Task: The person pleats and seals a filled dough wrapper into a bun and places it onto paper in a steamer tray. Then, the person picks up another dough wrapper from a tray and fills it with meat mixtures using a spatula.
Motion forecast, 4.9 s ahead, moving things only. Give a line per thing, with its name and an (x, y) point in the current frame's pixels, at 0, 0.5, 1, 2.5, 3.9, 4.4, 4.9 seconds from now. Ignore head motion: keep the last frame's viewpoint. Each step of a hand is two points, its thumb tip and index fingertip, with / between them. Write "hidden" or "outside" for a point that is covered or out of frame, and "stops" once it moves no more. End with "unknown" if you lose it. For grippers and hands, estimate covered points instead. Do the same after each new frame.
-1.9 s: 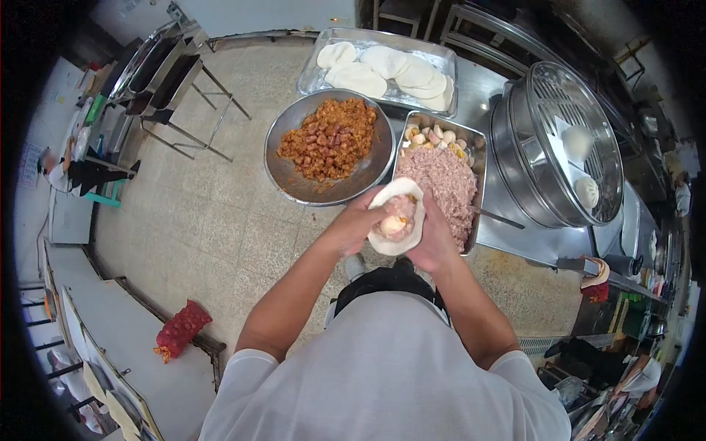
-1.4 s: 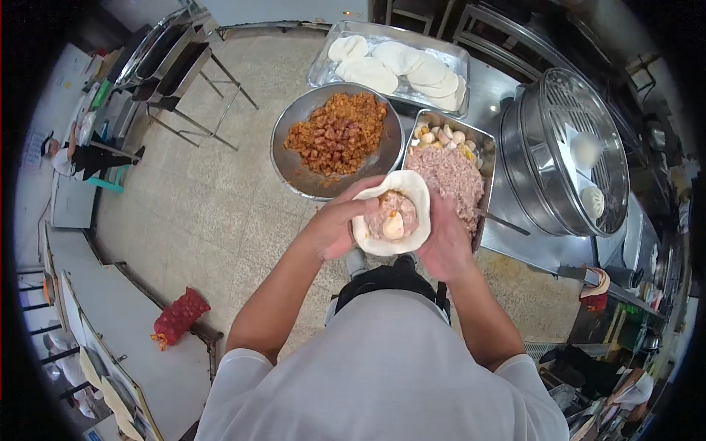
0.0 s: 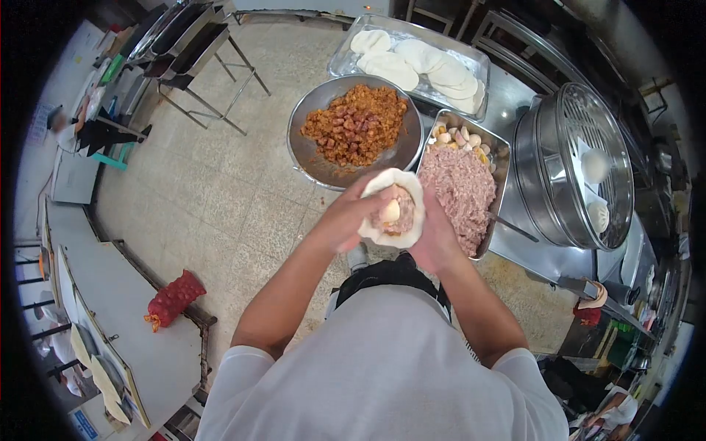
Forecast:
filled dough bun: (392, 208) (386, 204) (338, 217) (366, 232) (371, 224) stops
left hand: (386, 190)/(391, 172) (371, 172)/(382, 171) (281, 193)/(323, 167) (311, 188)/(376, 186) (302, 183)/(381, 189) (310, 189)/(381, 196) (326, 196)/(379, 198)
right hand: (433, 182)/(397, 176) (437, 180)/(395, 177) (394, 219)/(389, 198) (413, 219)/(419, 210) (411, 222)/(418, 218) (409, 221)/(414, 215) (407, 220)/(413, 215)

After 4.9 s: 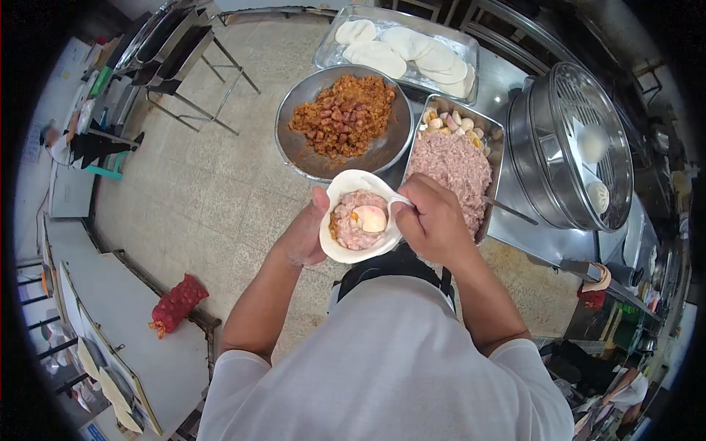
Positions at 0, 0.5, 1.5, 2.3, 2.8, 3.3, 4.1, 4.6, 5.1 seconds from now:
filled dough bun: (360, 217) (360, 217) (366, 210) (372, 202) (376, 210) (374, 218) (363, 214) stops
left hand: (311, 188)/(369, 188) (327, 197)/(369, 189) (369, 208)/(380, 179) (379, 212)/(385, 175) (384, 219)/(392, 190) (321, 192)/(386, 190) (299, 194)/(369, 176) (296, 187)/(371, 183) (296, 183)/(372, 199)

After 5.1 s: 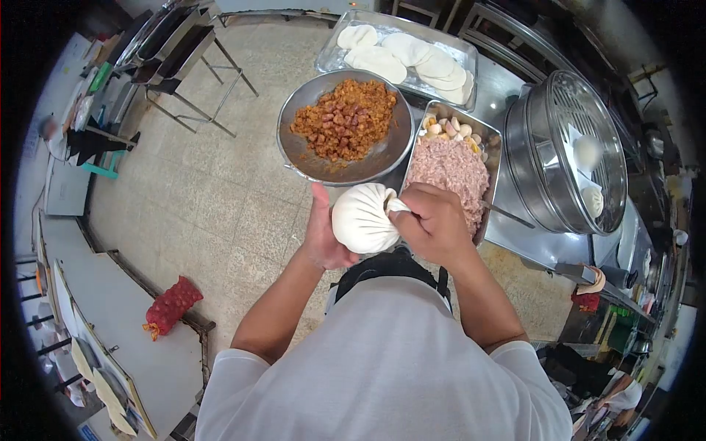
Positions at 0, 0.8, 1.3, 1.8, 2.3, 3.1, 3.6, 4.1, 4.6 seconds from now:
filled dough bun: (366, 218) (363, 216) (371, 224) (367, 225) (363, 225) (331, 239) (333, 238) (394, 270) (415, 290)
left hand: (301, 185)/(376, 202) (305, 178)/(385, 191) (315, 184)/(385, 182) (318, 173)/(386, 194) (316, 177)/(385, 193) (299, 191)/(367, 202) (292, 196)/(356, 193) (350, 226)/(420, 230) (378, 245)/(443, 252)
right hand: (397, 214)/(403, 210) (395, 219)/(398, 215) (402, 219)/(399, 202) (400, 230)/(408, 222) (396, 229)/(398, 219) (351, 253)/(348, 238) (361, 265)/(357, 251) (417, 276)/(421, 271) (433, 313)/(431, 301)

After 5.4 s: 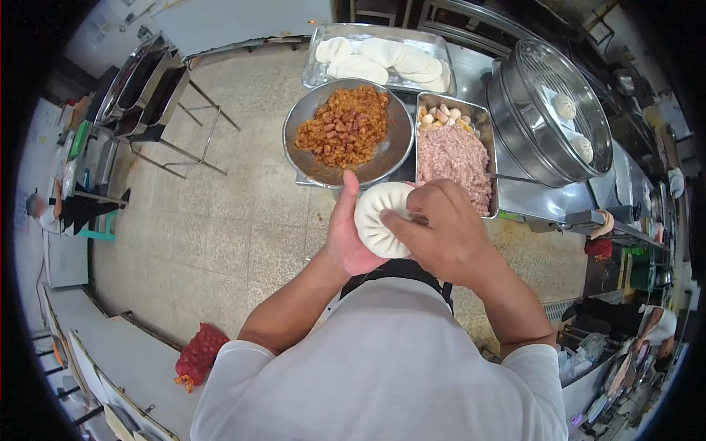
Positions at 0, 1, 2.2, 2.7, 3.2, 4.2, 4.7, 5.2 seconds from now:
filled dough bun: (385, 219) (480, 249) (393, 205) (429, 214) (515, 206) (532, 178) (573, 190) (614, 224)
left hand: (344, 173)/(415, 185) (433, 201)/(491, 214) (356, 159)/(424, 175) (389, 166)/(455, 185) (478, 166)/(516, 171) (502, 147)/(491, 148) (561, 141)/(556, 126) (540, 125)/(533, 105)
right hand: (406, 242)/(401, 222) (489, 270)/(489, 255) (409, 215)/(414, 199) (446, 228)/(452, 208) (562, 191)/(533, 162) (535, 184)/(517, 154) (599, 207)/(570, 169) (627, 238)/(606, 206)

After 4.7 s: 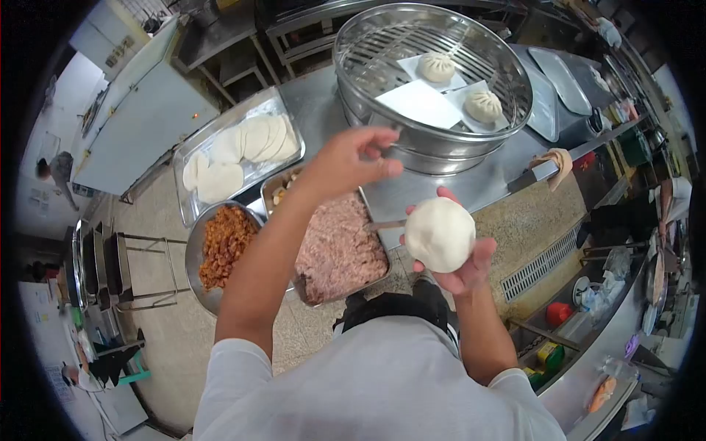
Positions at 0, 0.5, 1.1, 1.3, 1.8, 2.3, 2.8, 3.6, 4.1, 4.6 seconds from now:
filled dough bun: (440, 235) (556, 203) (544, 157) (543, 148) (555, 109) (557, 88) (545, 57) (496, 68) (482, 75) (487, 72)
white square paper sheet: (419, 104) (421, 112) (420, 108) (420, 107) (421, 107) (428, 68) (511, 55) (519, 67) stops
left hand: (397, 170)/(392, 140) (414, 112)/(395, 95) (404, 95)/(390, 88) (399, 93)/(387, 89) (400, 92)/(391, 87) (419, 62)/(409, 59) (499, 47)/(490, 38) (477, 42)/(465, 48) (469, 47)/(467, 60) (472, 42)/(470, 56)
right hand: (494, 240)/(438, 190) (585, 211)/(539, 175) (571, 154)/(527, 132) (569, 144)/(525, 123) (576, 101)/(533, 88) (581, 87)/(541, 68) (540, 70)/(537, 40) (508, 65)/(492, 38) (493, 87)/(470, 69) (485, 50)/(480, 59)

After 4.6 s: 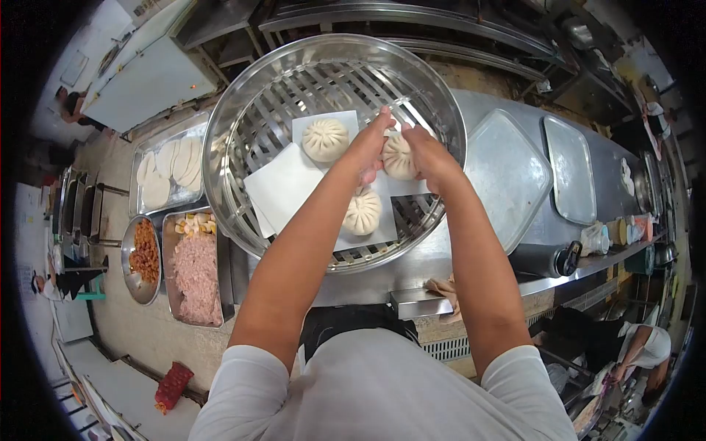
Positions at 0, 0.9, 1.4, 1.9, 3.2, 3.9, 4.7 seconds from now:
left hand: (385, 109)/(397, 124) (177, 268)/(212, 245) (138, 345)/(149, 330) (119, 343)/(128, 331) (100, 298)/(110, 290) (101, 292)/(111, 285) (102, 291)/(112, 285)
right hand: (400, 125)/(414, 130) (256, 217)/(247, 223) (153, 336)/(155, 330) (137, 224)/(143, 218) (157, 183)/(163, 174) (159, 181)/(160, 173) (150, 185)/(152, 178)

